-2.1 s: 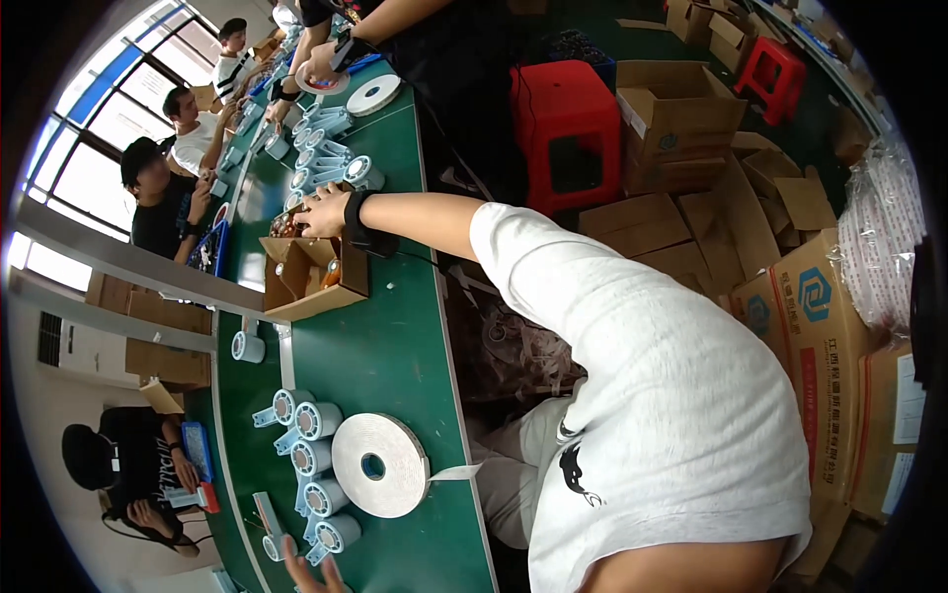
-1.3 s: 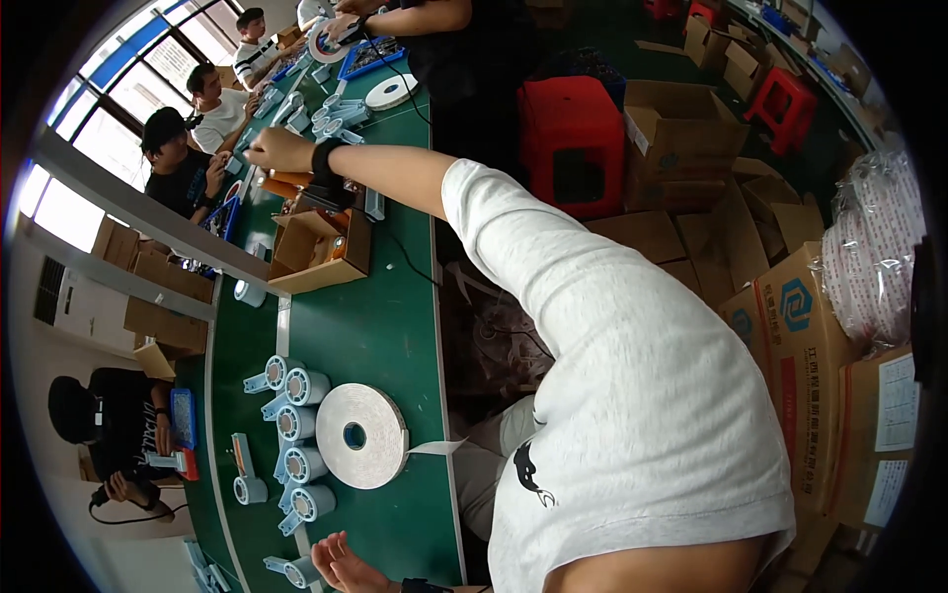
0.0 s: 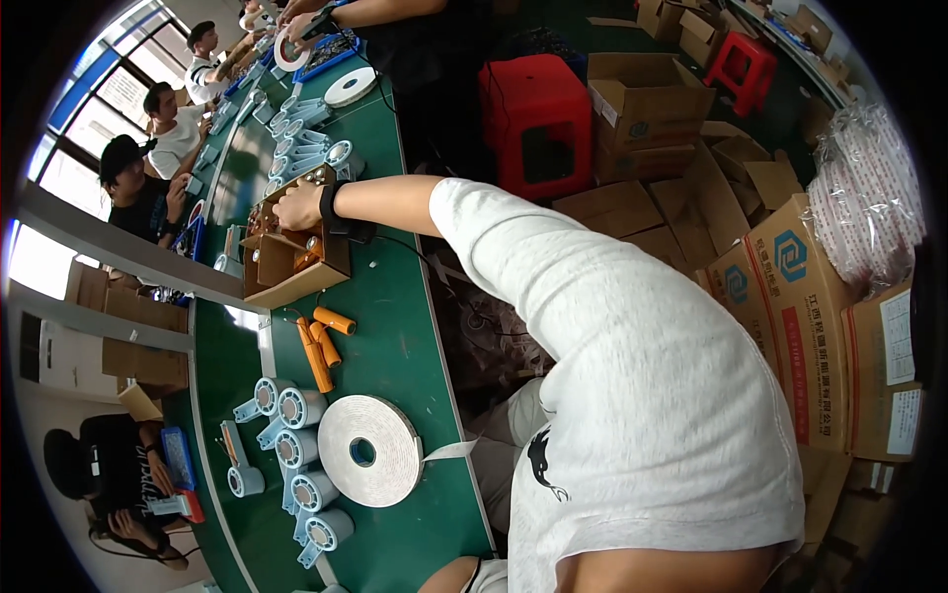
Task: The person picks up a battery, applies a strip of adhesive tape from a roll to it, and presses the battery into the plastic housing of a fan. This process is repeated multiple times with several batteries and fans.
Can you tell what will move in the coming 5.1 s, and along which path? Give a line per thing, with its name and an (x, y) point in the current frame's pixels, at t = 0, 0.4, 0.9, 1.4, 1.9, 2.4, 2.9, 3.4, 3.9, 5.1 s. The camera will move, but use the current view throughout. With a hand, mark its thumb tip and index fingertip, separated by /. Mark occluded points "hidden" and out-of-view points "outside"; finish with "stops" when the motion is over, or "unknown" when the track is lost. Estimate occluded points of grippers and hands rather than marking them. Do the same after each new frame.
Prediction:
white foam tape roll: (369, 451) (369, 451) (369, 451) (369, 451) (368, 454) (425, 575) (434, 576) (434, 576) (434, 576) (431, 562)
bunch of orange batteries: hidden (280, 245) (247, 279) (304, 344) (306, 327) stops
orange battery with wire: hidden hidden hidden (363, 397) (335, 393) (389, 396) (372, 403) (372, 403) (372, 403) (369, 413)
light blue fan housing: (268, 396) (268, 396) (268, 396) (268, 396) (268, 396) (268, 396) (268, 396) (260, 439) (315, 566) (331, 539)
light blue fan housing: (299, 408) (299, 408) (299, 408) (299, 408) (299, 408) (299, 408) (299, 408) (304, 480) (312, 533) (302, 516)
bunch of three light blue fan housings: (311, 491) (311, 491) (311, 491) (311, 491) (311, 491) (311, 491) (315, 490) (319, 564) outside outside
left hand: outside outside/(146, 585) outside/(195, 591) (384, 495)/(352, 475) (424, 482)/(372, 466) (457, 580)/(412, 588) (349, 545)/(289, 499) (379, 592)/(317, 592) outside (490, 559)/(412, 569)
right hand: (281, 239)/(279, 225) (278, 230)/(280, 215) (208, 251)/(216, 244) (280, 324)/(285, 312) (357, 392)/(352, 378) (398, 416)/(392, 406) (338, 402)/(293, 394) (299, 429)/(267, 417) (354, 569)/(360, 591) (377, 409)/(370, 400)

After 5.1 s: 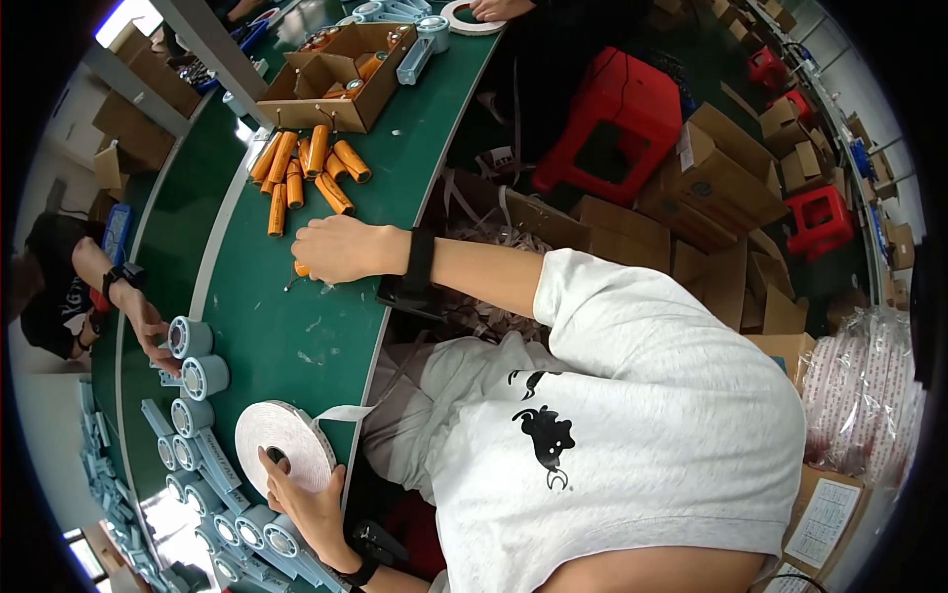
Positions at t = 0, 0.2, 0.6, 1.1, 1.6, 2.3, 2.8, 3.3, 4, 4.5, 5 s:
white foam tape roll: (283, 451) (279, 452) (249, 423) (214, 460) (240, 406) (221, 410) (279, 324) (270, 289) stops
orange battery with wire: (305, 267) (323, 303) (301, 381) (325, 293) (270, 334) (276, 313) (344, 61) (288, 217) (357, 431) (290, 396) (296, 403)
light blue fan housing: (203, 377) (203, 377) (203, 377) (203, 377) (203, 377) (203, 377) (203, 377) (211, 397) (283, 424) (286, 425) (276, 438)
left hand: (339, 479)/(261, 449) (334, 468)/(250, 445) (296, 431)/(205, 439) (210, 467)/(180, 486) (270, 401)/(192, 423) (230, 386)/(188, 388) (313, 307)/(292, 283) (217, 383)/(192, 398) (293, 445)/(286, 428) (290, 436)/(284, 437) (291, 439)/(284, 441)
right hand: (316, 268)/(315, 256) (299, 301)/(299, 289) (288, 401)/(296, 387) (306, 319)/(311, 301) (268, 353)/(259, 340) (254, 316)/(254, 309) (357, 43)/(345, 38) (291, 229)/(269, 212) (378, 428)/(374, 418) (316, 421)/(286, 403) (307, 412)/(295, 405)

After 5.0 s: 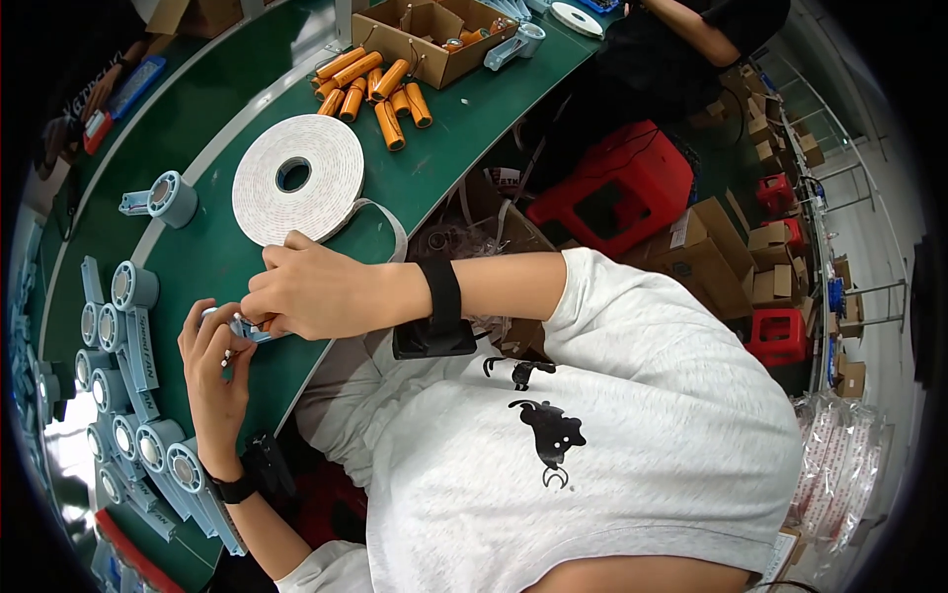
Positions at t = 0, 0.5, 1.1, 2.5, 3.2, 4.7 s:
white foam tape roll: (298, 179) (298, 179) (298, 179) (193, 309) (289, 206) (289, 206)
orange battery with wire: (276, 303) (268, 318) (190, 111) hidden hidden hidden
orange battery with wire: (390, 125) (390, 125) (380, 105) (285, 222) (353, 116) (329, 362)
light blue fan housing: (246, 326) (260, 313) (196, 110) (325, 25) stops
light blue fan housing: (133, 288) (133, 288) (133, 288) (133, 288) (133, 288) (242, 353)
left hand: (241, 350)/(235, 348) (236, 337)/(220, 301) (191, 123)/(179, 102) (203, 294)/(208, 323) (254, 253)/(231, 227) (236, 371)/(228, 379)
right hand: (274, 324)/(266, 310) (266, 318)/(254, 306) (368, 134)/(384, 141) (270, 227)/(270, 211) (373, 90)/(360, 70) (330, 379)/(319, 361)

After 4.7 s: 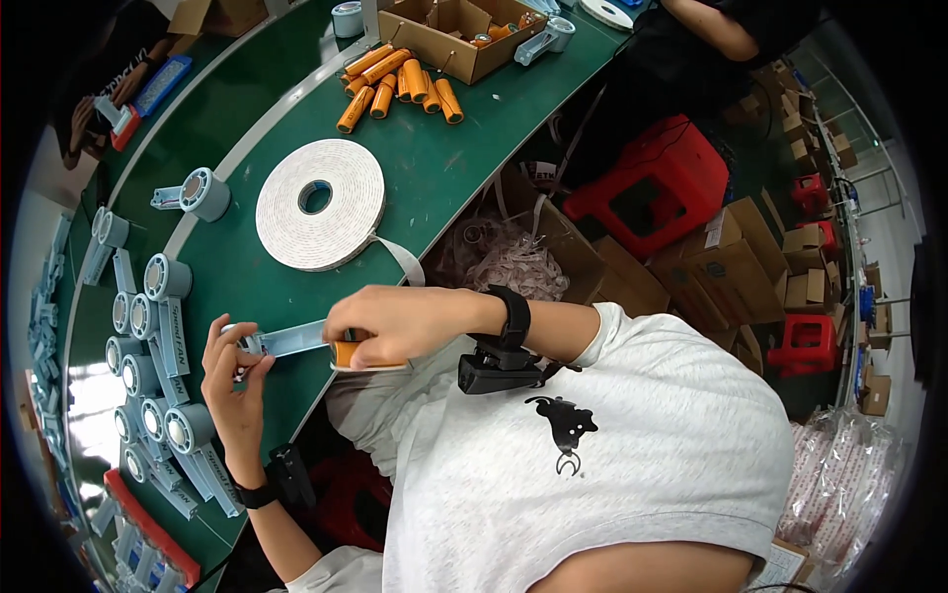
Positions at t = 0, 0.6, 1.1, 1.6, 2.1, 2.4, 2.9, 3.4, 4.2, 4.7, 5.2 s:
white foam tape roll: (320, 203) (320, 203) (320, 203) (320, 203) (310, 194) (233, 230) (167, 319) (204, 313) (236, 254) (327, 180) (327, 180)
orange battery with wire: (355, 356) (290, 342) (262, 325) hidden hidden hidden hidden hidden hidden hidden hidden
orange battery with wire: hidden hidden hidden hidden hidden (404, 126) (383, 252) (300, 237) (310, 159) (453, 90) (327, 342)
light blue fan housing: (203, 194) (203, 194) (203, 194) (203, 194) (203, 194) (203, 194) (203, 194) (203, 194) (203, 194) (203, 194) (251, 276)
light blue fan housing: (270, 345) (251, 358) (257, 322) (240, 110) (352, 31) stops
left hand: (264, 361)/(256, 369) (267, 362)/(255, 363) (221, 364)/(218, 296) (228, 123)/(214, 119) (331, 272)/(293, 217) (275, 266)/(229, 235) (148, 321)/(167, 304) (215, 313)/(210, 317) (278, 237)/(259, 269) (210, 170)/(223, 144) (245, 246)/(210, 268)
right hand: (356, 372)/(346, 355) (302, 351)/(287, 345) (271, 320)/(256, 288) (357, 121)/(357, 105) (359, 93)/(380, 69) (377, 135)/(361, 142) (348, 265)/(335, 259) (274, 270)/(275, 250) (316, 123)/(301, 144) (469, 74)/(426, 56) (331, 369)/(321, 357)

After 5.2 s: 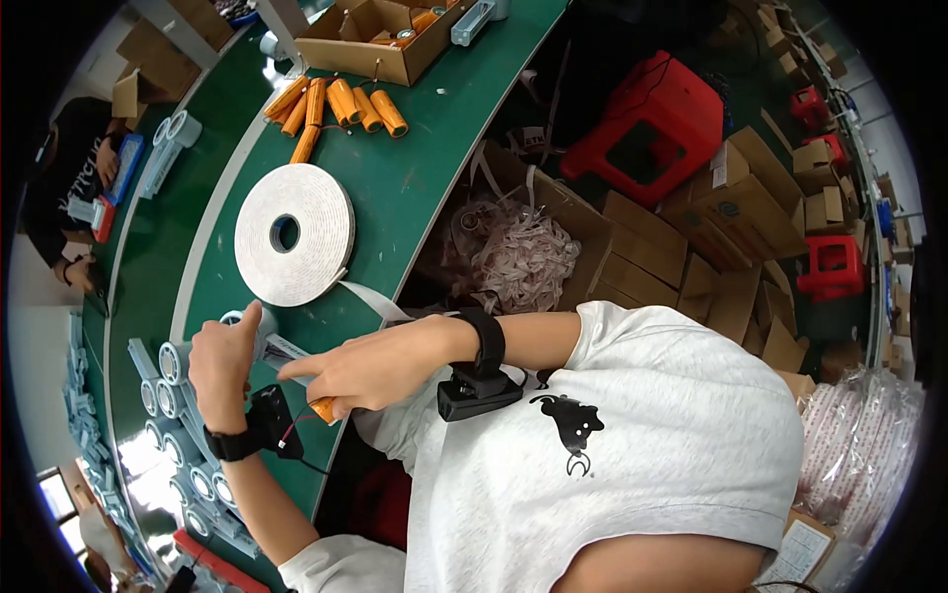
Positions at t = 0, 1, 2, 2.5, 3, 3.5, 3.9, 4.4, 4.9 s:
white foam tape roll: (293, 234) (293, 234) (293, 234) (293, 234) (293, 234) (226, 342) (219, 322) (176, 382) (201, 383)
orange battery with wire: (326, 408) (308, 329) (309, 351) (161, 165) (193, 149) (193, 149) hidden hidden hidden
orange battery with wire: (305, 144) (305, 144) (305, 144) (305, 144) (294, 131) (283, 117) (328, 309) (346, 288) (237, 337)
light blue fan housing: (259, 338) (290, 346) (294, 392) (154, 195) (196, 148) stops
left hand: (245, 314)/(222, 339) (294, 360)/(271, 361) (282, 373)/(259, 342) (156, 201)/(140, 194) (310, 308)/(294, 246) (292, 389)/(226, 353) (286, 341)/(216, 318) (170, 396)/(165, 369) (217, 373)/(204, 368)
right hand: (345, 415)/(335, 404) (302, 342)/(284, 319) (322, 349)/(317, 342) (267, 84)/(264, 76) (305, 154)/(308, 150) (266, 129)/(270, 124) (308, 360)/(314, 338) (320, 300)/(315, 298) (240, 350)/(230, 324)

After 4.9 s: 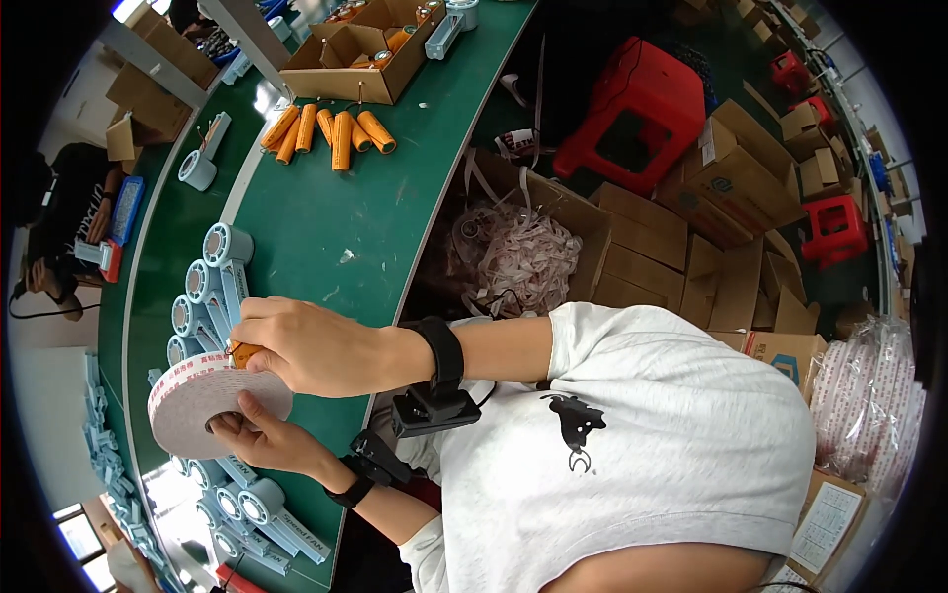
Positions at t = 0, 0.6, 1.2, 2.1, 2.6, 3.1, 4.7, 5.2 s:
white foam tape roll: (216, 405) (237, 310) (331, 233) stops
orange battery with wire: (246, 354) (286, 198) (333, 261) (402, 345) hidden hidden hidden hidden
light blue fan housing: (227, 248) (229, 248) (231, 249) (327, 341) (318, 337) (290, 335) (160, 288) (185, 214)
left hand: (231, 394)/(218, 392) (249, 296)/(256, 316) (226, 256)/(220, 227) (322, 364)/(312, 361) (314, 367)/(312, 359) (314, 364)/(314, 352) (174, 242)/(159, 232) (344, 300)/(318, 238)
right hand: (251, 367)/(239, 344) (288, 152)/(287, 155) (276, 377)/(275, 363) (422, 349)/(409, 344) (346, 334)/(332, 327) (331, 347)/(330, 341) (325, 165)/(321, 160) (319, 127)/(323, 110)

